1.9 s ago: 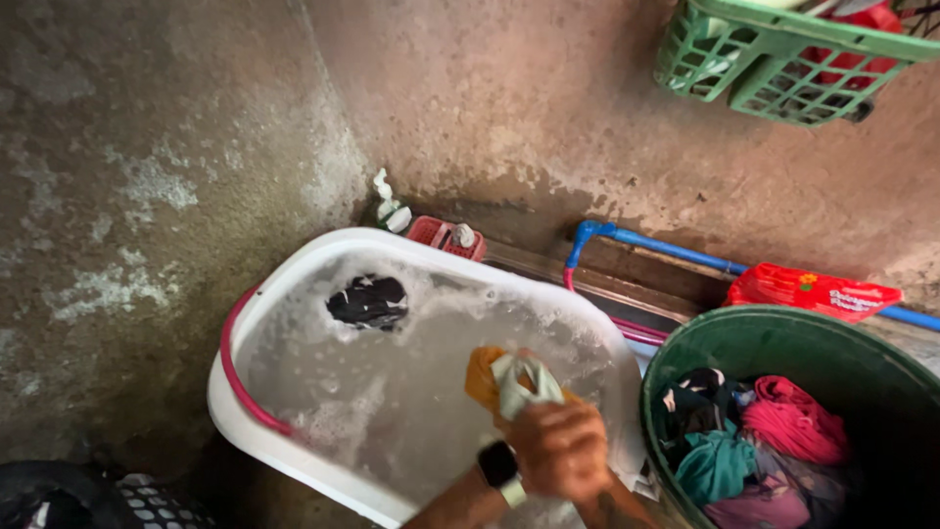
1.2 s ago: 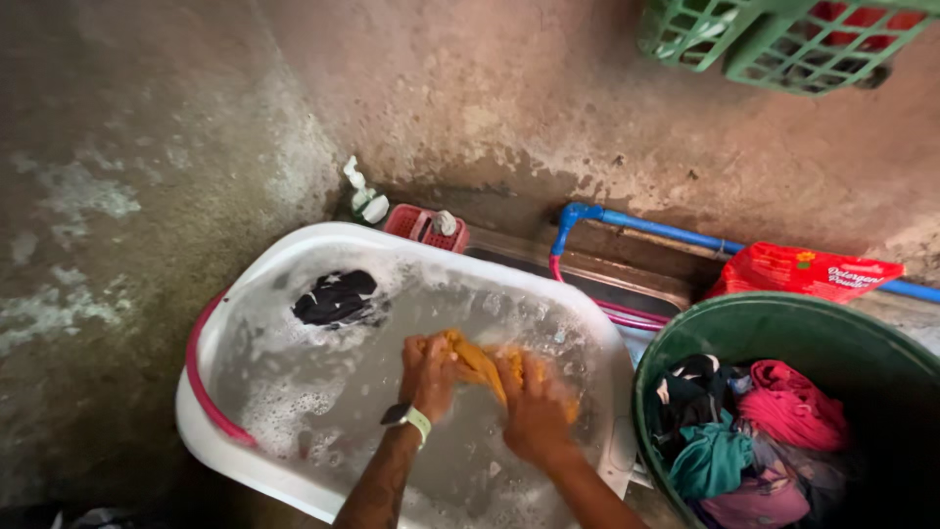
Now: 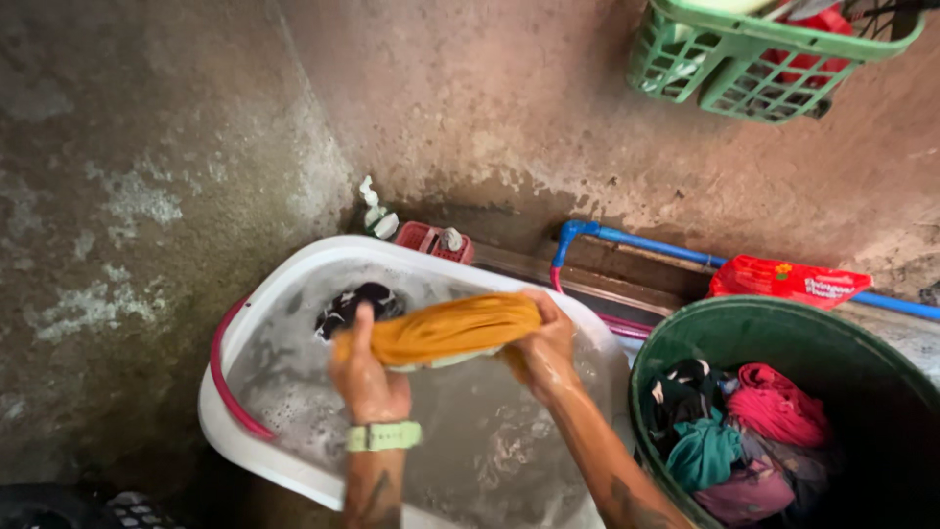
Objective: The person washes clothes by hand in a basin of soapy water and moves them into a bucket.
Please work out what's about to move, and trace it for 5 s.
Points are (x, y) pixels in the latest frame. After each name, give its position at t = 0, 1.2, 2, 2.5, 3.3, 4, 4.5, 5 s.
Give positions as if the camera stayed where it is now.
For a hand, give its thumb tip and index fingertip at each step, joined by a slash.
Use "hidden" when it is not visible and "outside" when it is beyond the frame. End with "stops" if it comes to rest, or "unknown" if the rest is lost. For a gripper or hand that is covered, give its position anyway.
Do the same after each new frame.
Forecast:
mustard yellow garment: (441, 329) (495, 359) (519, 387) (687, 366) (753, 377) stops
black garment with white stars: (357, 307) (357, 307) (357, 307) (357, 307) (357, 307) (386, 365) (465, 377) (465, 370)
left hand: (370, 314)/(372, 323) (483, 329)/(454, 337) (534, 388)/(523, 373) (731, 306)/(704, 310) (440, 308)/(435, 289) (456, 377)/(451, 365) (461, 323)/(455, 313) (407, 373)/(424, 351)
right hand: (498, 327)/(506, 308) (528, 313)/(513, 311) (446, 475)/(450, 469) (723, 436)/(724, 410) (597, 392)/(586, 360) (522, 468)/(516, 435) (496, 381)/(494, 354) (515, 375)/(532, 341)

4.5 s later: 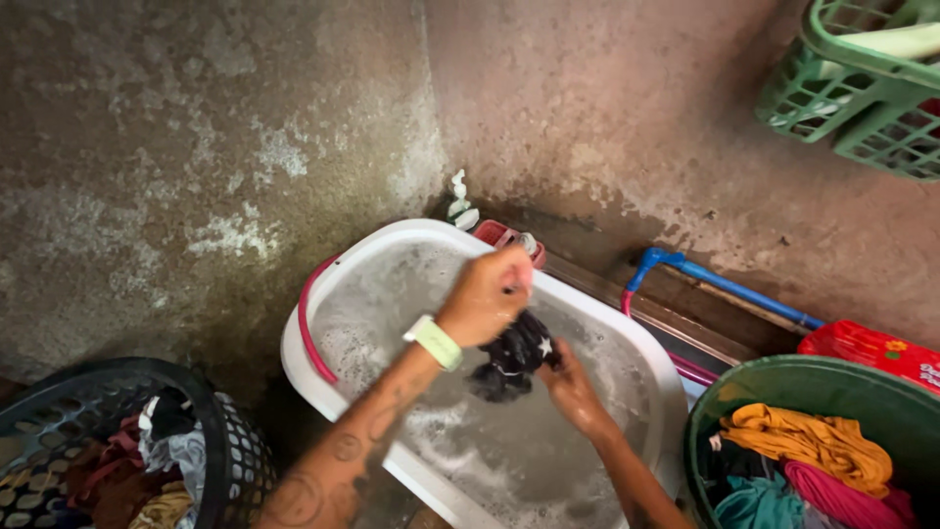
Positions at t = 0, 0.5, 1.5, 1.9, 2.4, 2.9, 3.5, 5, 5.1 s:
black garment with white stars: (513, 354) (514, 349) (535, 336) (561, 315) (527, 360) (533, 380) (595, 330) (527, 333) (550, 335)
left hand: (526, 298)/(523, 287) (458, 341)/(478, 325) (532, 361)/(521, 324) (464, 306)/(458, 292) (497, 373)/(502, 329) (491, 394)/(503, 375) (635, 340)/(604, 307) (533, 338)/(533, 328) (571, 315)/(562, 311)
right hand: (537, 370)/(540, 346) (559, 366)/(582, 339) (536, 298)/(540, 293) (668, 259)/(682, 253) (556, 390)/(569, 354) (560, 408)/(557, 375) (564, 335)/(558, 321) (536, 398)/(565, 340) (518, 382)/(549, 325)

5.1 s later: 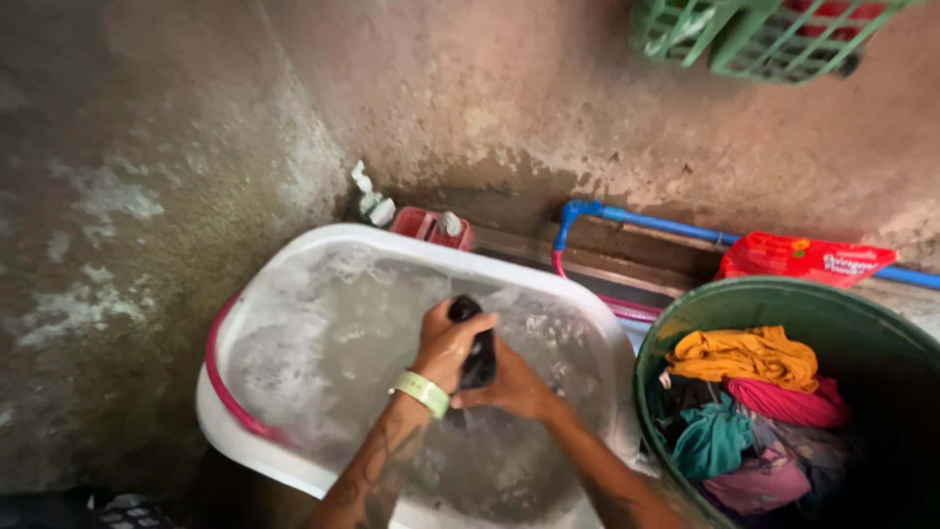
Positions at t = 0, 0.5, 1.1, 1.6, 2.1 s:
black garment with white stars: (473, 350) (448, 324) (474, 364) (514, 393) (495, 377)
left hand: (491, 318)/(482, 315) (365, 315)/(371, 307) (410, 336)/(430, 325) (538, 390)/(534, 380) (453, 340)/(460, 363)
right hand: (458, 402)/(475, 330) (512, 276)/(506, 283) (518, 405)/(521, 367) (539, 334)/(522, 350) (528, 347)/(535, 343)

